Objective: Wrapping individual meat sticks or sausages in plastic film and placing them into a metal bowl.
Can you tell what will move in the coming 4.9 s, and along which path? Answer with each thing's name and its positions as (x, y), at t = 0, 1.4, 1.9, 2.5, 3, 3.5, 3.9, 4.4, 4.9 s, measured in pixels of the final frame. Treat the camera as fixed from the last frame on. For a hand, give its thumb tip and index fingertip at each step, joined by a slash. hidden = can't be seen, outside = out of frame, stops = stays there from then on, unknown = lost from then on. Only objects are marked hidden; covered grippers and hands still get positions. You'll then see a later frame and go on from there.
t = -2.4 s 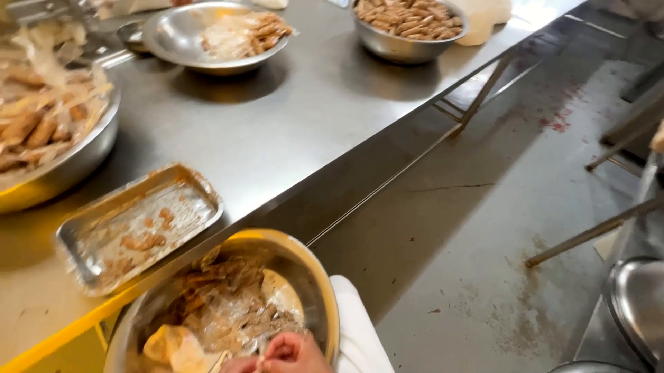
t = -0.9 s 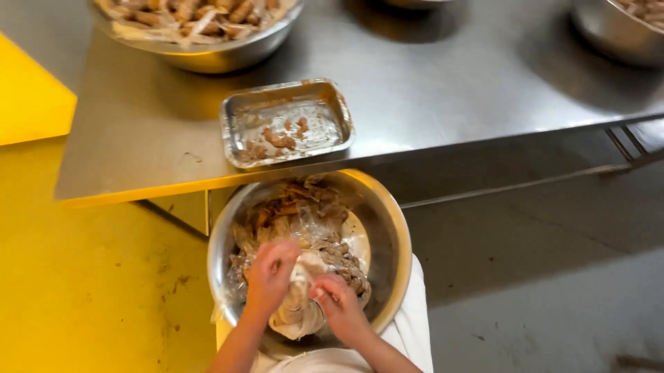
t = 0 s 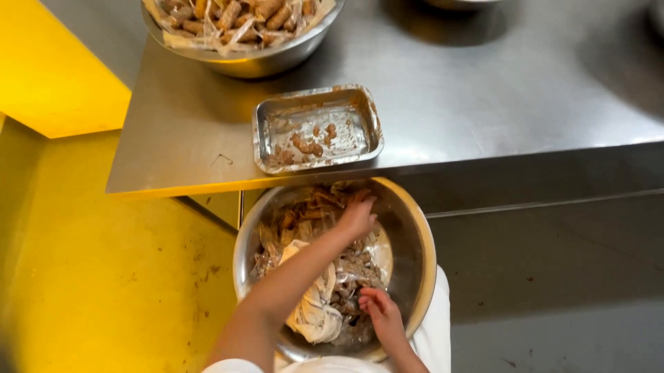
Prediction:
plastic-wrapped sausage: hidden hidden (357, 238) (327, 294) (372, 285) (420, 276) (385, 260) (334, 274) (339, 283)
left hand: (375, 216)/(375, 197) (351, 282)/(349, 282) (354, 243)/(354, 227) (310, 221)/(320, 240) (336, 281)/(342, 266) (327, 188)/(329, 187) (330, 234)/(326, 200) (329, 251)/(335, 259) (337, 283)/(336, 277)
right hand: (370, 300)/(362, 293) (385, 222)/(383, 212) (358, 226)/(360, 227) (335, 271)/(329, 279) (344, 276)/(338, 279) (421, 267)/(414, 280) (382, 256)/(379, 262) (344, 249)/(341, 250) (345, 279)/(341, 277)

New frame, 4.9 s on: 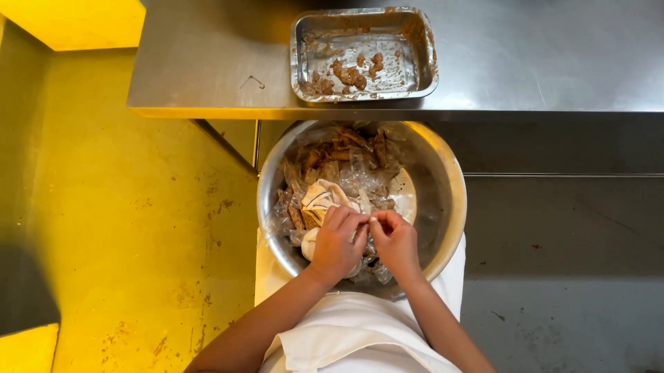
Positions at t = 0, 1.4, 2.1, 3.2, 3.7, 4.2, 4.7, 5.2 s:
stained white cloth: (322, 212) (363, 235) (356, 238) (352, 228) stops
plastic-wrapped sausage: hidden hidden hidden (398, 178) (377, 214) (378, 220) (433, 213) (491, 206)
left hand: (367, 225)/(368, 219) (370, 238)/(369, 223) (350, 213)/(353, 218) (369, 198)/(372, 176) (376, 142)/(384, 159) (343, 136)/(352, 138) (377, 223)/(376, 215) (370, 111)/(381, 71)
right hand: (372, 223)/(368, 220) (376, 240)/(369, 231) (365, 238)/(360, 243) (396, 149)/(394, 147) (388, 180)/(383, 180) (379, 201)/(372, 207) (383, 221)/(377, 222) (498, 214)/(482, 216)

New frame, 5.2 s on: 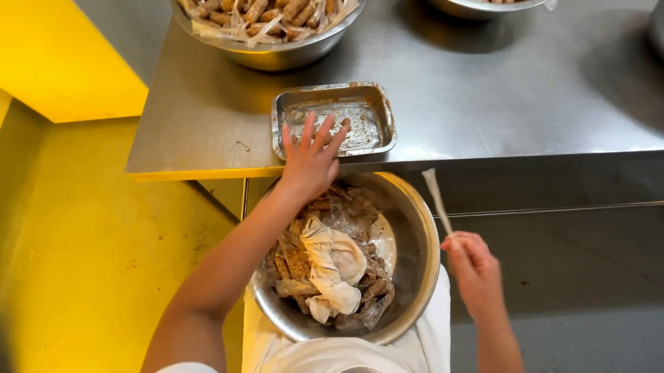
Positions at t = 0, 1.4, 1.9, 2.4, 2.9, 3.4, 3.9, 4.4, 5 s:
stained white cloth: (332, 267) (332, 267) (332, 267) (332, 267) (332, 267) (332, 267) (332, 267) (342, 267) (295, 246)
plastic-wrapped sausage: (449, 238) (361, 233) (360, 235) (360, 241) (351, 249) (352, 273) (358, 268) (348, 259) (335, 247)
left hand: (339, 163)/(346, 131) (259, 163)/(254, 157) (335, 206)/(337, 200) (306, 176)/(311, 171) (336, 228)/(338, 223) (348, 275)/(346, 271) (356, 269)/(357, 265) (343, 257)/(341, 248) (342, 255)/(331, 229)
right hand: (456, 245)/(443, 248) (378, 225)/(375, 225) (379, 222)/(374, 223) (373, 229)/(371, 231) (363, 245)/(363, 242) (354, 272)/(358, 264) (356, 271)/(350, 268) (359, 257)/(353, 252) (352, 240)/(343, 234)

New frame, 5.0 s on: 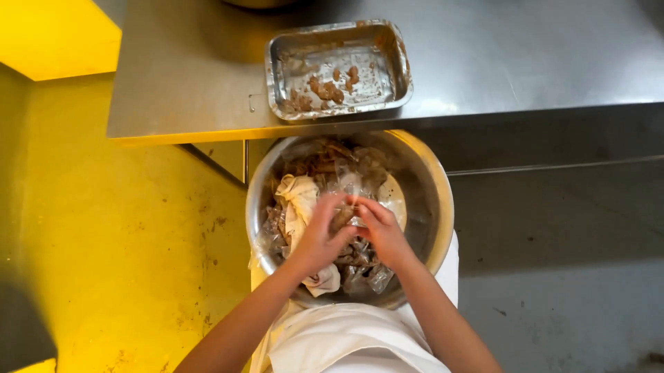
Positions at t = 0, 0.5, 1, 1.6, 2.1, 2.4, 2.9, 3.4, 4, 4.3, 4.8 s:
plastic-wrapped sausage: hidden hidden hidden (359, 225) (340, 260) (352, 270) (372, 252) (413, 251) (477, 249) (416, 228) (356, 233)
left hand: (352, 226)/(340, 198) (342, 138)/(341, 112) (348, 238)/(357, 222) (367, 202)/(380, 205) (346, 188)/(351, 206) (325, 176)/(331, 197) (362, 233)/(376, 214) (379, 231)/(381, 220) (374, 132)/(374, 119) (369, 182)/(367, 144) (353, 202)/(359, 214)
right hand: (362, 208)/(352, 201) (396, 237)/(396, 238) (383, 238)/(381, 229) (373, 206)/(357, 211) (359, 228)/(351, 236) (362, 251)/(355, 255) (367, 226)/(355, 220) (381, 226)/(382, 238) (476, 229)/(464, 246) (415, 222)/(414, 227) (371, 205)/(370, 205)

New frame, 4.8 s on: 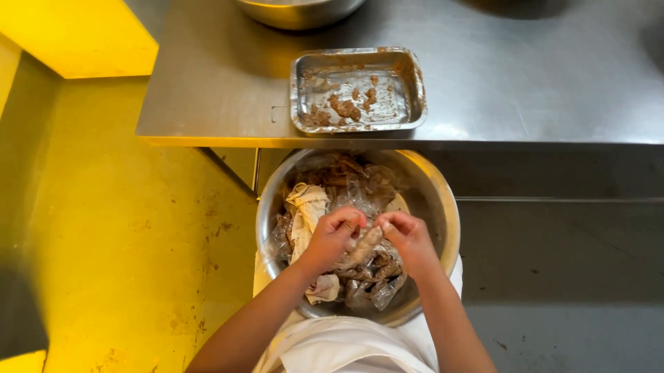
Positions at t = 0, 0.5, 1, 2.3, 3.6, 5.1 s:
stained white cloth: (307, 230) (307, 230) (307, 230) (307, 230) (333, 238) (342, 251)
plastic-wrapped sausage: (363, 247) (362, 240) (383, 218) (370, 240) hidden hidden
left hand: (363, 216)/(368, 229) (283, 140)/(279, 116) (370, 201)/(374, 199) (367, 244)/(364, 242) (317, 219)/(326, 227) (358, 175)/(365, 195)
right hand: (379, 221)/(378, 221) (382, 232)/(378, 234) (403, 213)/(399, 210) (371, 240)/(374, 232) (335, 247)/(330, 254) (383, 236)/(376, 243)

